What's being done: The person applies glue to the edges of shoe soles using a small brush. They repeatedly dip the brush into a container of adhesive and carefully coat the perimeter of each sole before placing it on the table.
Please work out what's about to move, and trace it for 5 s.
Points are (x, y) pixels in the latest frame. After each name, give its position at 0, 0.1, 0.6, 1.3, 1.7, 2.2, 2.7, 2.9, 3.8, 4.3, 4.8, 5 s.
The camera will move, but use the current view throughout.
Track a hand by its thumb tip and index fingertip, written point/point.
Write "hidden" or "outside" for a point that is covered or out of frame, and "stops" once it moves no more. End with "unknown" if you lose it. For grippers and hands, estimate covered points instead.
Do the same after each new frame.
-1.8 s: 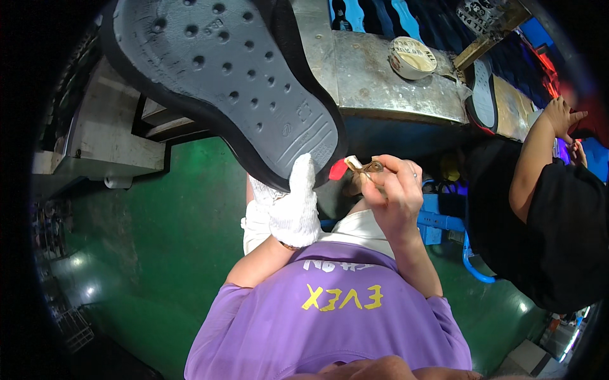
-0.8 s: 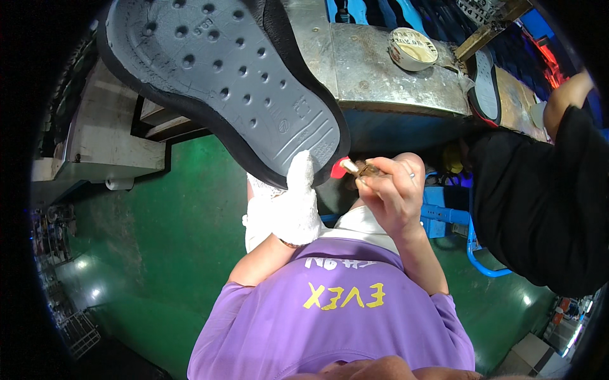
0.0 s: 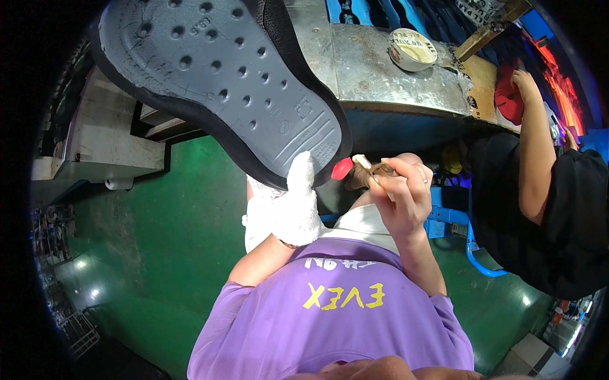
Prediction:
grey and black shoe sole with red underside: (226, 82) (227, 82) (221, 84) (221, 84) (222, 83) (226, 83) (245, 75) (255, 73) (500, 135) (509, 98) stops
small glue brush: (374, 168) (367, 170) (357, 187) (365, 173) (354, 194) (367, 175) (374, 175) (373, 183) (361, 183) (357, 183) (337, 183) (339, 184)
left hand: (305, 161)/(267, 136) (305, 162)/(268, 136) (302, 161)/(262, 135) (306, 162)/(268, 135) (308, 162)/(274, 134) (307, 164)/(269, 137) (313, 163)/(277, 139) (316, 167)/(280, 140) (467, 144)/(466, 133) (421, 120)/(423, 115) (316, 155)/(316, 158) (308, 151)/(309, 151)
right hand: (369, 181)/(379, 178) (363, 184)/(373, 180) (355, 201)/(363, 198) (365, 189)/(373, 188) (355, 204)/(362, 203) (365, 190)/(373, 190) (372, 189)/(381, 189) (368, 197)/(379, 195) (363, 187)/(372, 168) (361, 181)/(365, 183) (347, 179)/(351, 180) (344, 178)/(349, 179)

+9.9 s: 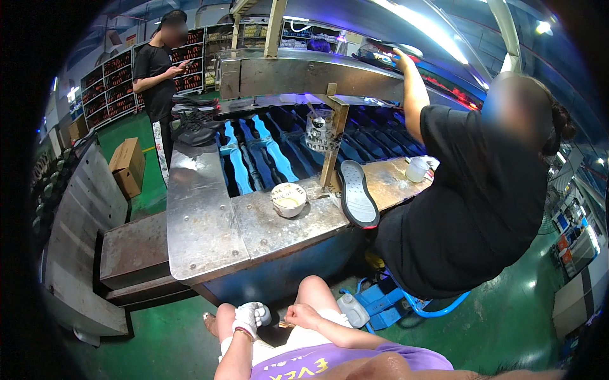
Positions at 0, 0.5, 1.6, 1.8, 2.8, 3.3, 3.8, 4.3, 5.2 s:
left hand: (255, 303)/(260, 305) (256, 304)/(261, 305) (256, 304)/(260, 304) (257, 304)/(261, 304) (257, 304)/(261, 305) (257, 305)/(261, 305) (257, 304)/(261, 305) (262, 306)/(267, 309) (267, 311)/(266, 312)

